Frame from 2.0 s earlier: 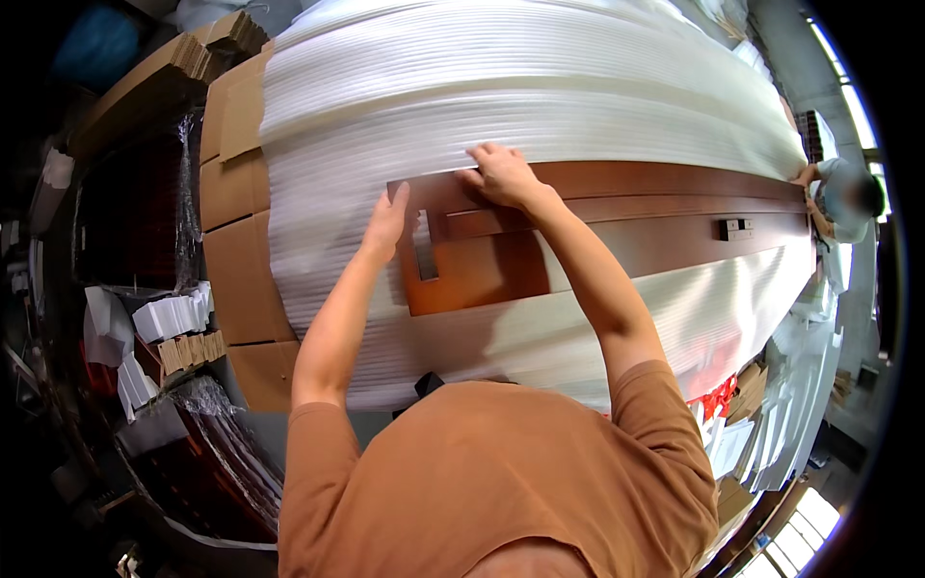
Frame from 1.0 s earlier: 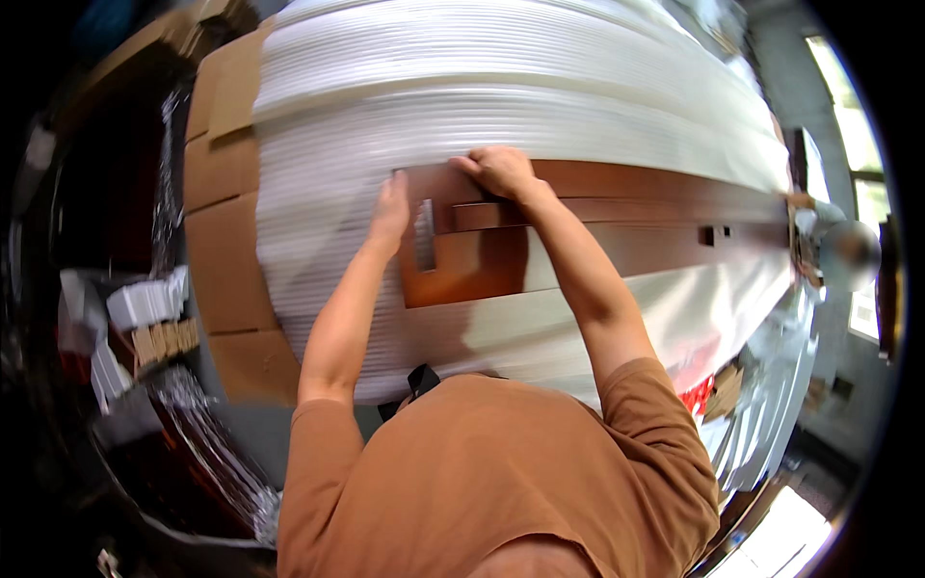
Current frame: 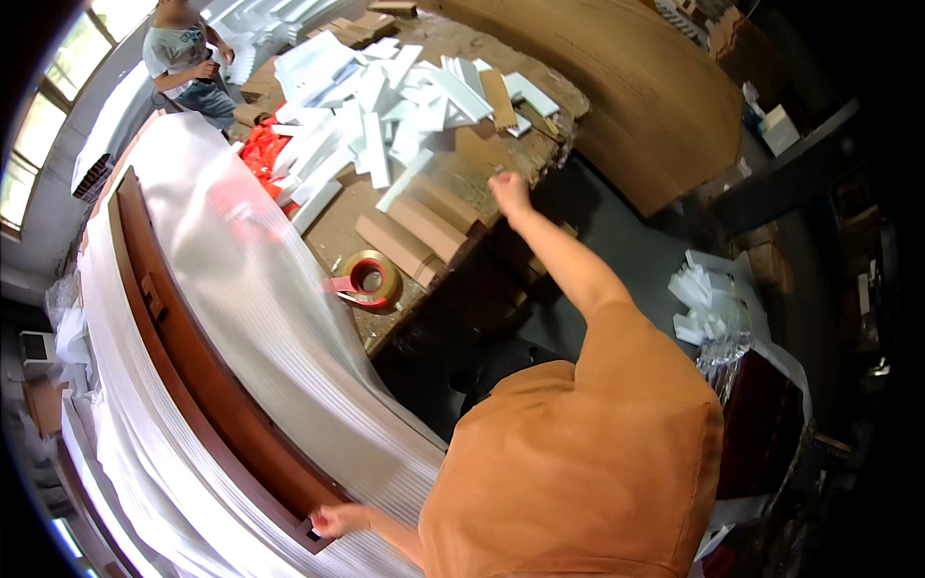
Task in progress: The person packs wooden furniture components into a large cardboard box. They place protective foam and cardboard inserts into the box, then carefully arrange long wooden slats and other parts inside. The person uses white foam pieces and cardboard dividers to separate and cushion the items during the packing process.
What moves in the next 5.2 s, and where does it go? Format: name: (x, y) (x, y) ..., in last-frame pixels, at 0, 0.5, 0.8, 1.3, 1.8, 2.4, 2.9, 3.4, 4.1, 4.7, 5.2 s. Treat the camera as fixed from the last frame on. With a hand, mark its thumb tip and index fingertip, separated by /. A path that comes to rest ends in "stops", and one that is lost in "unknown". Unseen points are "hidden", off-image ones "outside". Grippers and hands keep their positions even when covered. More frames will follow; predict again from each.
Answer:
single honeycomb cardboard block: (497, 98) (497, 101) (497, 102) (497, 104) (559, 169) (500, 324) (483, 307) (483, 303) (492, 320) (517, 427) outside
stack of honeycomb cardboard blocks: hidden hidden hidden (496, 294) (496, 294) (496, 294) (496, 294) (497, 291) (510, 301) (495, 380) (386, 534)
left hand: (319, 512)/(311, 516) (463, 404)/(456, 399) (496, 377)/(490, 376) (493, 380)/(490, 379) (518, 340)/(515, 341) (515, 334)/(509, 339) (486, 315)/(479, 318) (491, 311)/(485, 312) (503, 336)/(500, 333) (549, 416)/(511, 411) (404, 571)/(403, 557)
right hand: (489, 180)/(496, 181) (499, 130)/(516, 123) (498, 126)/(510, 124) (478, 135)/(510, 111) (556, 205)/(566, 193) (537, 351)/(540, 334) (516, 299)/(523, 295) (507, 295)/(508, 293) (530, 316)/(531, 302) (555, 392)/(520, 367) (433, 542)/(416, 508)

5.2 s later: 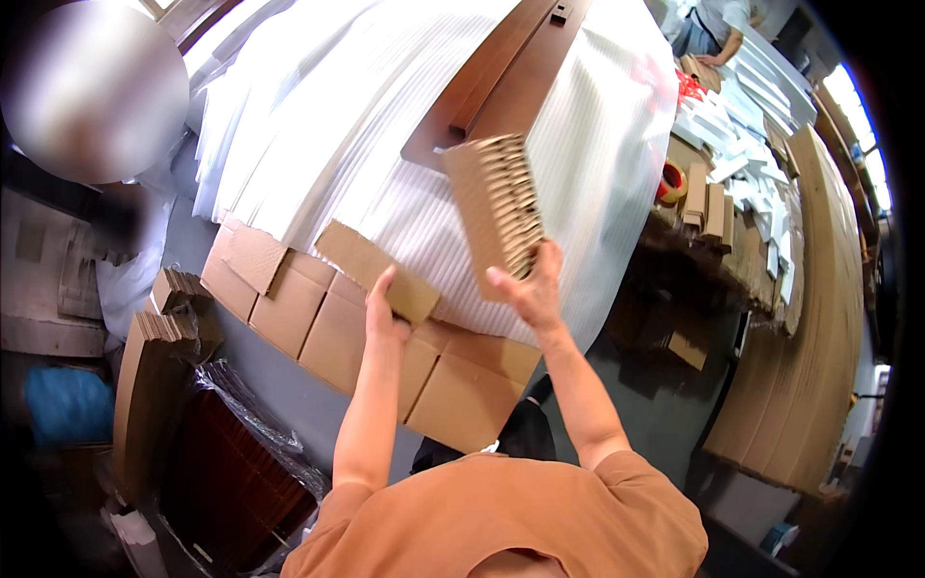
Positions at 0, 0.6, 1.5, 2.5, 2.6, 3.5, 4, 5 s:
single honeycomb cardboard block: (376, 270) (397, 202) (438, 180) stops
stack of honeycomb cardboard blocks: (496, 214) (565, 278) (402, 238) (412, 248) stops
left hand: (392, 267)/(402, 268) (444, 204)/(400, 227) (352, 189)/(380, 204) (379, 154)/(389, 156) (366, 184)/(371, 172) (354, 278)/(363, 238) (347, 285)/(341, 243) (345, 333)/(323, 298)
right hand: (491, 275)/(529, 245) (540, 336)/(581, 326) (417, 310)/(430, 272) (493, 205)/(520, 209) (491, 245)/(526, 240) (438, 317)/(469, 290) (513, 365)/(547, 366) (519, 345)/(542, 355)

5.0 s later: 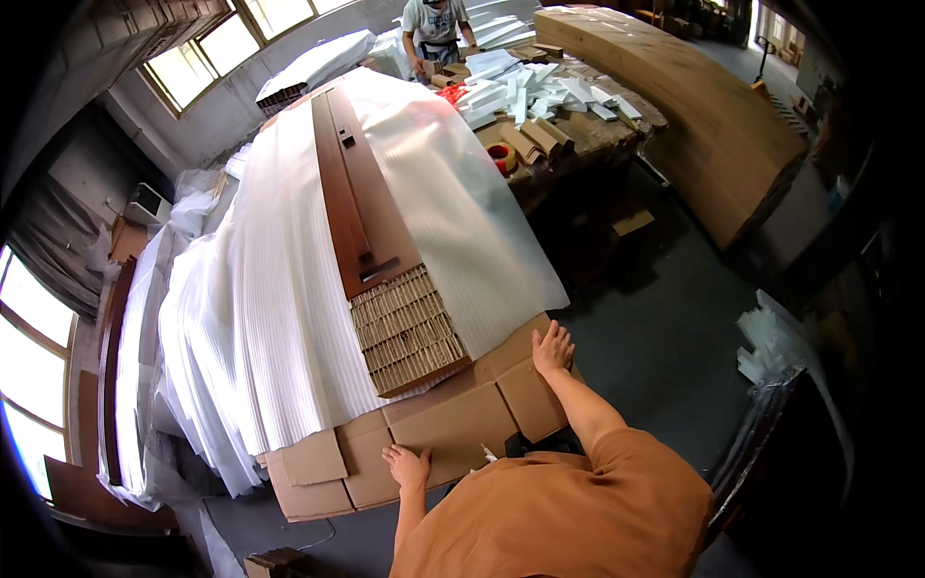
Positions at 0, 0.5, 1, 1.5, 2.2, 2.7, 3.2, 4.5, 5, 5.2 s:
large white foam sheet: (448, 195) (448, 195) (448, 195) (448, 195) (448, 195) (448, 196) (411, 169) (327, 260) (304, 201) (304, 201)
right hand: (536, 334)/(555, 322) (538, 333)/(556, 323) (540, 333)/(558, 323) (538, 334)/(556, 323) (542, 316)/(559, 314) (575, 258)/(565, 263) (441, 249)/(450, 230) (275, 377)/(278, 373) (175, 477)/(176, 472) (165, 483)/(166, 478)

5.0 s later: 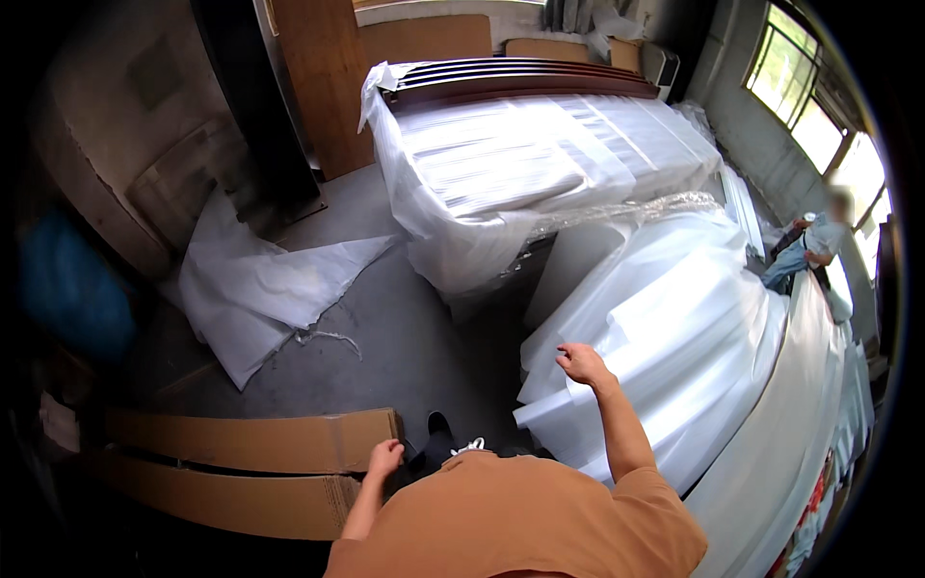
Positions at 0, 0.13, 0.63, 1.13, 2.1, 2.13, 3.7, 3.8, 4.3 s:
long reddish wooden rail: (528, 88) (528, 88) (528, 88) (528, 88) (515, 102) (512, 98) (644, 100) (655, 94) (677, 70)
thin white wrapping flap: (379, 90) (379, 90) (379, 90) (384, 86) (358, 91) (358, 94) (403, 99) stops
left hand: (402, 446)/(398, 440) (378, 393)/(374, 387) (351, 184)/(347, 183) (377, 102)/(359, 93) (370, 106)/(370, 102) (369, 107)/(369, 105) (630, 85)/(646, 104) (635, 95)/(650, 113) (638, 125)/(637, 135)
right hand: (560, 359)/(561, 350) (530, 322)/(531, 313) (438, 186)/(442, 184) (388, 160)/(406, 154) (432, 113)/(437, 121) (432, 111)/(437, 119) (618, 258)/(625, 267) (624, 306)/(626, 319) (634, 331)/(634, 339)

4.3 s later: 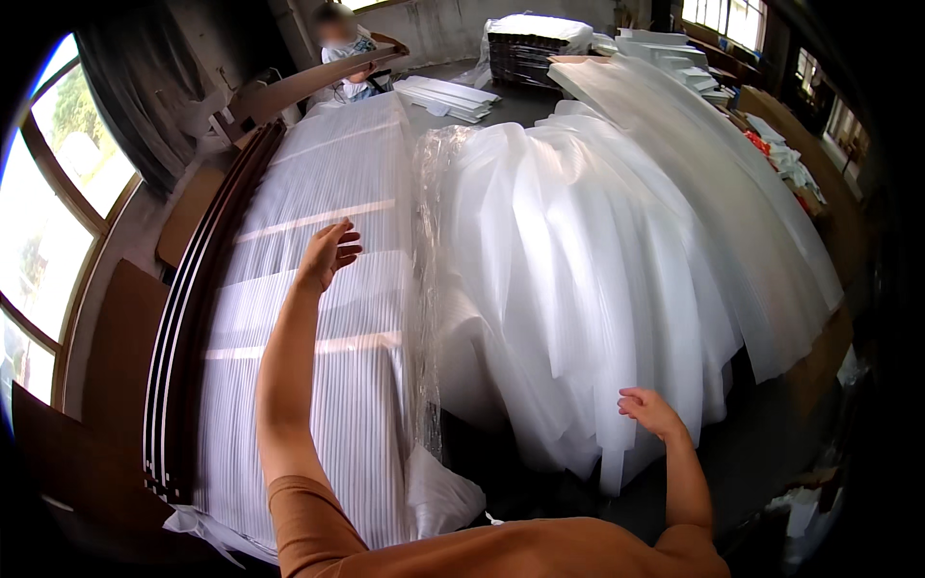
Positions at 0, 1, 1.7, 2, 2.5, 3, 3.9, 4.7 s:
long reddish wooden rail: (296, 87) (296, 87) (296, 87) (442, 52) (436, 139) (496, 189) (655, 301) (798, 250)
left hand: (340, 217)/(350, 224) (425, 87)/(424, 109) (477, 73)/(485, 95) (479, 109)/(493, 107) (470, 235)/(505, 243) (552, 329)/(587, 344) (643, 396)/(645, 396) (810, 316)/(809, 315)
right hand: (622, 396)/(620, 389) (644, 239)/(642, 238) (631, 228)/(634, 233) (606, 203)/(605, 214) (505, 242)/(499, 250) (583, 373)/(577, 374) (670, 447)/(674, 455) (829, 346)/(819, 355)

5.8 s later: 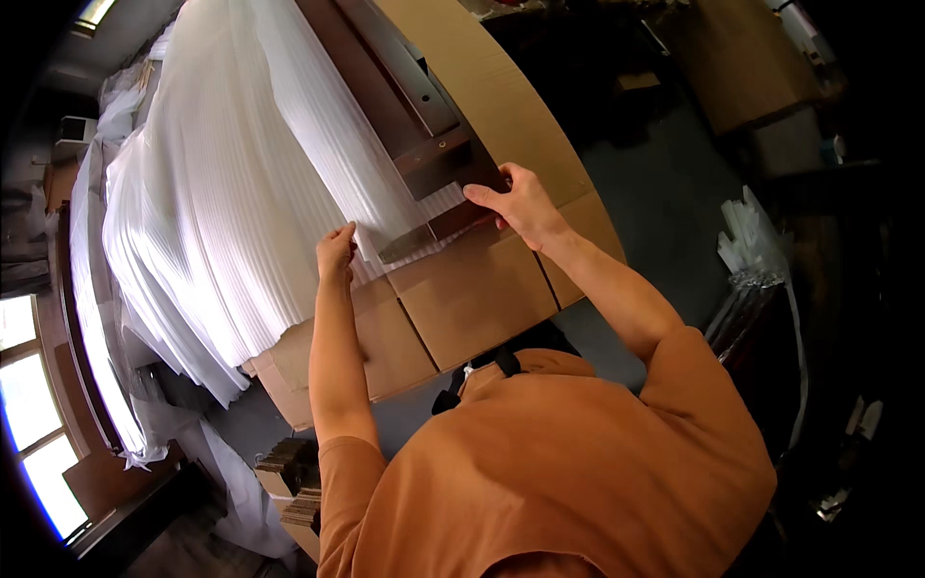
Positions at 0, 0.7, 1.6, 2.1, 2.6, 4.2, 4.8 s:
large white foam sheet: (318, 123) (299, 83) stops
long reddish wooden rail: (383, 72) (402, 100) outside stops
long reddish wooden rail: (86, 340) (86, 340) (86, 340) (86, 340) (86, 340) (91, 416) (83, 424)
left hand: (350, 216)/(356, 234) (344, 235)/(307, 238) (390, 304)/(337, 279) (311, 480)/(300, 480) (258, 500)/(257, 500) (148, 472)/(150, 469) (116, 440)/(118, 436)
right hand: (468, 190)/(482, 188) (468, 187)/(478, 190) (482, 183)/(487, 183) (281, 317)/(277, 290) (179, 405)/(174, 391) (120, 444)/(115, 437) (111, 448)/(111, 448)

